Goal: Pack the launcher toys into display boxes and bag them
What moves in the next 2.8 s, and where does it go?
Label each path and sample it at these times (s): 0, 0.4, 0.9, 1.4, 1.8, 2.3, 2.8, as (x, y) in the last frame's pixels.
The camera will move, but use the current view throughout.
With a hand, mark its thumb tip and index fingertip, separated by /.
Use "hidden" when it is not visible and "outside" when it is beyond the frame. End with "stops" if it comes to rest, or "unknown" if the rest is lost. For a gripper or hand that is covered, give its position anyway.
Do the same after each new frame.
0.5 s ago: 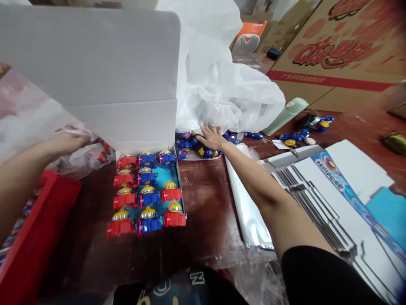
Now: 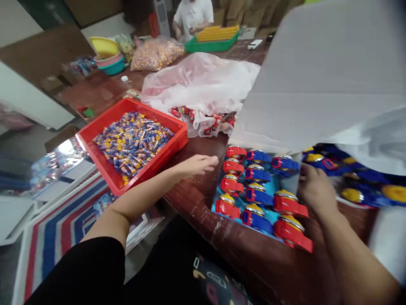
blue launcher toy with yellow disc: hidden hidden (268, 212) (302, 241) (305, 296) (338, 239) (347, 181)
small candy tube with yellow cap: hidden hidden (227, 196) (247, 214) (244, 247) (268, 216) hidden
left hand: (214, 149)/(216, 156) (157, 140)/(151, 139) (222, 200)/(231, 193) (247, 221)/(249, 208) (260, 262)/(234, 251) (279, 223)/(265, 235) (269, 187)/(276, 175)

